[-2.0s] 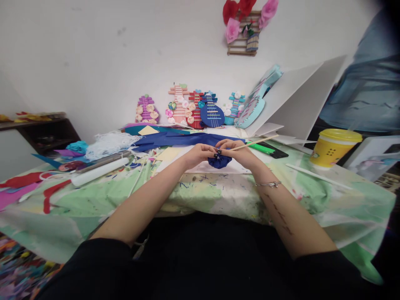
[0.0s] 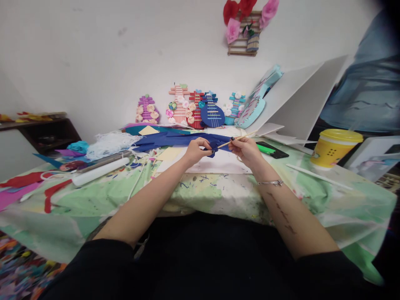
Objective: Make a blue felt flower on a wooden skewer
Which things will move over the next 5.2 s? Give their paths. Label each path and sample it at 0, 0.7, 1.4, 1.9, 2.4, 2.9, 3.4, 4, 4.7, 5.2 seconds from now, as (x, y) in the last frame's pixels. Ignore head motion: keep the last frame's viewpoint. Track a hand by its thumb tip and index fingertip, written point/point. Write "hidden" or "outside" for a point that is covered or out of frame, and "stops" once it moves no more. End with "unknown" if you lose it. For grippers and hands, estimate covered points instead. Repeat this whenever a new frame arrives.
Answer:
blue felt flower: (212, 150) (213, 152) (213, 150) (212, 153) (214, 158) (217, 163) (212, 179) (199, 188) (212, 159) (213, 156)
wooden skewer: (238, 140) hidden hidden hidden hidden (230, 166) (229, 167) (234, 171) hidden hidden
left hand: (214, 153)/(210, 151) (213, 157)/(211, 153) (215, 150)/(212, 147) (216, 149)/(211, 147) (218, 152)/(215, 150) (220, 155)/(215, 153) (222, 159)/(216, 157) (194, 203)/(215, 184) (216, 162)/(218, 161) (217, 156)/(216, 150)
right hand: (228, 138)/(232, 142) (223, 153)/(222, 154) (223, 153)/(223, 155) (230, 148)/(226, 152) (226, 149)/(221, 147) (219, 155)/(219, 153) (217, 157)/(218, 156) (215, 163)/(215, 164) (215, 156)/(213, 153) (218, 152)/(218, 153)

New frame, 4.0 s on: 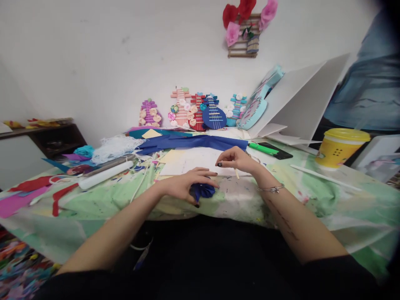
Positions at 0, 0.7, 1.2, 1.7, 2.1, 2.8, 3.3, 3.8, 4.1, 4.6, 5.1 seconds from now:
blue felt flower: (202, 191) (215, 161) (216, 158) (219, 160) stops
left hand: (198, 205)/(218, 187) (219, 164)/(221, 163) (220, 158)/(219, 152) (220, 156)/(219, 152) (218, 155)/(221, 153) (216, 155)/(218, 156) (217, 157)/(219, 159) stops
right hand: (218, 165)/(218, 166) (218, 158)/(215, 155) (221, 154)/(221, 155) (221, 153)/(223, 153) (222, 154)/(223, 154) (222, 155)/(221, 154) (223, 158)/(221, 154) (224, 158)/(221, 155) stops

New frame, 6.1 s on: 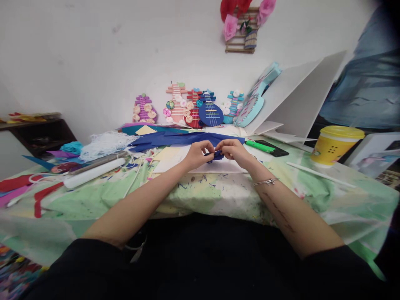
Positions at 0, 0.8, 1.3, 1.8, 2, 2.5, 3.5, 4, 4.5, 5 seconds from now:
blue felt flower: (216, 155) (215, 158) (215, 159) (216, 161) (217, 163) (216, 163) (216, 164) (215, 164) (212, 161) (213, 161)
wooden skewer: hidden hidden hidden (228, 161) (228, 162) (226, 163) (244, 151) (253, 146) (251, 145) (248, 143)
right hand: (224, 152)/(217, 150) (219, 153)/(221, 152) (218, 154)/(220, 155) (216, 153)/(221, 156) (216, 154)/(221, 156) (216, 154)/(220, 157) (223, 140)/(228, 149) (223, 139)/(227, 147) (218, 142)/(225, 153) (215, 147)/(224, 154)

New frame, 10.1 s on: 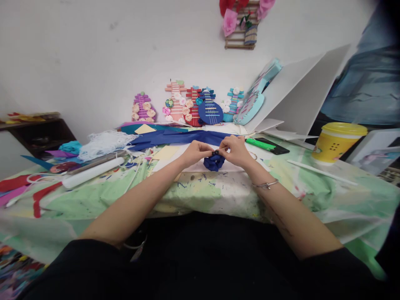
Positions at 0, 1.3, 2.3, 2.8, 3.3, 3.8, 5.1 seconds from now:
wooden skewer: (241, 138) (241, 138) (242, 138) (241, 137) (240, 136) (218, 127) (215, 125)
left hand: (215, 154)/(216, 154) (211, 155)/(215, 153) (212, 157)/(215, 156) (210, 161)/(215, 161) (212, 160)/(215, 160) (211, 150)/(211, 148) (211, 151)/(212, 149)
right hand: (219, 150)/(222, 153) (221, 146)/(221, 152) (216, 151)/(221, 153) (217, 154)/(220, 155) (217, 154)/(219, 155) (219, 144)/(217, 146) (216, 149)/(217, 150)

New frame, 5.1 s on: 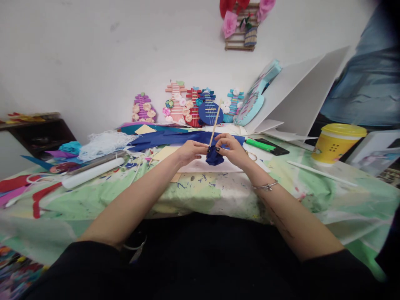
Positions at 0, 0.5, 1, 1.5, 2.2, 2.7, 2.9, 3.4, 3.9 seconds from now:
blue felt flower: (214, 156) (213, 157) (212, 157) (212, 157) (211, 157) (213, 140) (216, 134) (217, 139) (214, 140)
wooden skewer: (215, 126) (216, 124) (214, 124) (211, 121) (210, 122) (211, 113) (213, 109) (211, 117) (214, 122)
left hand: (211, 151)/(212, 150) (211, 152)/(211, 151) (211, 154)/(209, 152) (211, 154)/(208, 152) (210, 154)/(210, 153) (212, 140)/(211, 138) (215, 135)/(214, 133) (216, 136)/(212, 139) (214, 137)/(210, 140)
right hand: (216, 149)/(217, 151) (215, 150)/(217, 152) (215, 150)/(217, 152) (214, 150)/(215, 151) (212, 154)/(213, 154) (222, 124)/(225, 130) (224, 123)/(226, 126) (212, 119)/(212, 123) (212, 125)/(212, 129)

